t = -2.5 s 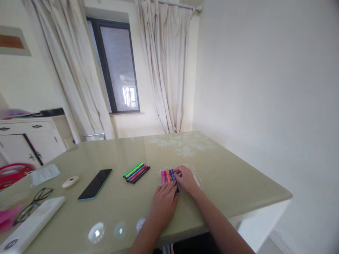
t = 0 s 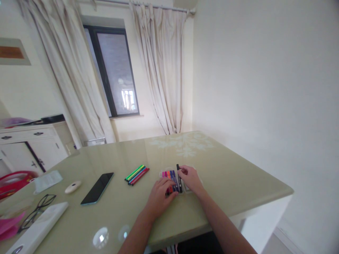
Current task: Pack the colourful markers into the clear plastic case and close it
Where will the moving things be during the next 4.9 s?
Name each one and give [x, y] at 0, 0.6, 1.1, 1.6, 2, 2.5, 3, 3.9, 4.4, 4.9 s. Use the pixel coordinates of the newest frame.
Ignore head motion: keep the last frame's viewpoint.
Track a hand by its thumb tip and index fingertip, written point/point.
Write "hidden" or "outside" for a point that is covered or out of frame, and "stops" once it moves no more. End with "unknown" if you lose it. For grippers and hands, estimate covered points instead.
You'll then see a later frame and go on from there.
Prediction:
clear plastic marker case: [180, 181] [180, 181] [180, 181] [180, 181] [178, 181] [173, 180] stops
black marker: [180, 179] [179, 180] [170, 186] stops
brown marker: [140, 176] [140, 176] [149, 176] [169, 180] [179, 170] [175, 176] [174, 180] [174, 175] [173, 182] [173, 182]
left hand: [177, 192]/[177, 185] [180, 194]/[184, 187] [145, 181]/[145, 180] [171, 181]/[172, 176] [171, 183]/[169, 182] [173, 177]/[171, 171] [175, 181]/[175, 175] [172, 180]/[172, 176] [175, 182]/[175, 178] [170, 176]/[172, 176]
right hand: [178, 170]/[177, 169] [179, 177]/[178, 178] [179, 174]/[177, 176] [174, 172]/[173, 175] [182, 162]/[179, 158] [174, 171]/[170, 168] [176, 175]/[171, 176] [175, 166]/[175, 162] [173, 174]/[172, 174] [174, 173]/[173, 176]

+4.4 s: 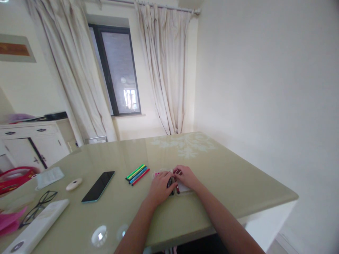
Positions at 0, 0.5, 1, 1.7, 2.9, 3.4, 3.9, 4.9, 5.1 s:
red marker: [141, 177] [141, 177] [144, 171] [171, 174] [179, 180] stops
light blue marker: [138, 176] [138, 176] [138, 176] [138, 176] [138, 176] [146, 169] [166, 170] [182, 180] [183, 181]
left hand: [177, 183]/[176, 179] [171, 176]/[173, 177] [142, 177]/[140, 176] [168, 176]/[167, 176] [180, 195]/[181, 186] [146, 175]/[146, 170] [161, 172]/[162, 172] [182, 194]/[184, 185] [182, 194]/[184, 186]
right hand: [174, 175]/[173, 174] [175, 174]/[175, 177] [176, 172]/[175, 174] [173, 170]/[173, 173] [178, 175]/[175, 176] [178, 174]/[175, 175] [174, 171]/[174, 172] [178, 172]/[176, 169] [178, 173]/[176, 173]

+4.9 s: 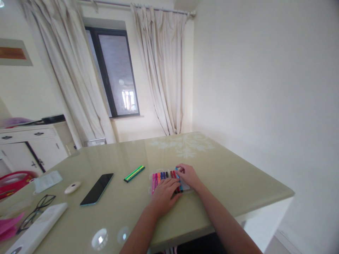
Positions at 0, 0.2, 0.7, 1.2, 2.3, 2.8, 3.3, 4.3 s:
dark green marker: [136, 175] [136, 175] [136, 175] [143, 171] [178, 168] [185, 166] [183, 175] [178, 174]
yellow marker: [135, 174] [135, 174] [135, 174] [135, 174] [135, 174] [135, 174] [135, 174] [145, 171]
left hand: [180, 194]/[183, 186] [181, 194]/[183, 186] [180, 189]/[181, 185] [137, 175]/[136, 175] [174, 174]/[175, 171] [178, 183]/[177, 175] [183, 193]/[182, 178] [139, 176]/[141, 174]
right hand: [176, 172]/[175, 169] [177, 173]/[175, 173] [176, 171]/[178, 177] [176, 171]/[177, 177] [179, 161]/[178, 158] [183, 160]/[181, 159] [179, 170]/[177, 165] [179, 170]/[178, 172]

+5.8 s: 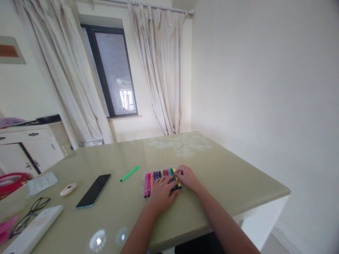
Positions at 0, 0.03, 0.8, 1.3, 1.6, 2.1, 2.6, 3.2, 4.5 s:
clear plastic marker case: [164, 182] [164, 182] [164, 182] [164, 182] [164, 182] [164, 182] [164, 182] [163, 182] [164, 173]
bright green marker: [130, 174] [130, 174] [137, 172] [168, 170] [170, 172] [180, 177] [179, 177] [179, 177] [166, 165]
left hand: [177, 191]/[180, 182] [177, 191]/[180, 183] [131, 180]/[131, 178] [162, 175]/[164, 174] [167, 179]/[171, 177] [178, 193]/[181, 184] [180, 194]/[183, 183] [148, 174]/[142, 175] [165, 178]/[161, 167]
right hand: [176, 174]/[175, 175] [176, 174]/[175, 175] [176, 168]/[174, 171] [175, 164]/[174, 170] [175, 165]/[173, 161] [178, 168]/[176, 169] [179, 171]/[178, 170] [182, 168]/[180, 170] [166, 178]/[158, 171]

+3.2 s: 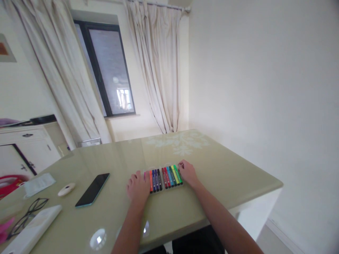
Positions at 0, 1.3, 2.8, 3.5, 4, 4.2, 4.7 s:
clear plastic marker case: [162, 179] [163, 169] [165, 174] [173, 170] [196, 155] stops
bright green marker: [178, 174] [165, 163] [166, 170] hidden hidden hidden hidden
left hand: [147, 172]/[141, 173] [164, 176]/[160, 165] [168, 178]/[163, 167] [169, 187]/[165, 168] [169, 187]/[166, 170] [169, 187]/[169, 177] [170, 186]/[171, 181]
right hand: [180, 166]/[179, 167] [165, 175]/[157, 169] [172, 166]/[168, 160] [165, 178]/[164, 175] [192, 159]/[187, 155] [182, 164]/[177, 157] [171, 176]/[167, 172]

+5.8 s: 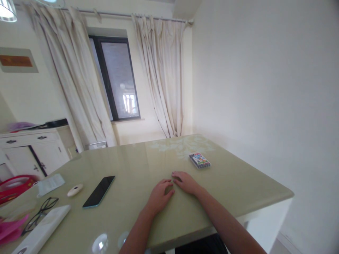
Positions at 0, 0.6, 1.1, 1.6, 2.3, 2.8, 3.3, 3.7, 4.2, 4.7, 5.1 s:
clear plastic marker case: [200, 160] [200, 160] [194, 161] [158, 177] [166, 173] [169, 179] [169, 177] [171, 179] [172, 179] [178, 182] [179, 183]
bright green marker: hidden hidden hidden hidden hidden [166, 183] [170, 178] [172, 181] [175, 183] [193, 179] [196, 183]
left hand: [173, 190]/[175, 186] [173, 190]/[175, 186] [172, 189]/[173, 181] [167, 183]/[161, 174] [166, 183]/[166, 170] [169, 184]/[171, 175] [170, 181]/[170, 174] [172, 184]/[171, 177] [163, 173]/[167, 173] [158, 174]/[161, 181] [169, 184]/[168, 179]
right hand: [174, 180]/[170, 176] [174, 178]/[171, 174] [192, 168]/[196, 161] [169, 188]/[164, 179] [172, 180]/[167, 173] [170, 182]/[163, 178] [180, 168]/[176, 163] [181, 167]/[179, 170] [184, 163]/[181, 168] [187, 161]/[186, 160] [191, 159]/[190, 158]

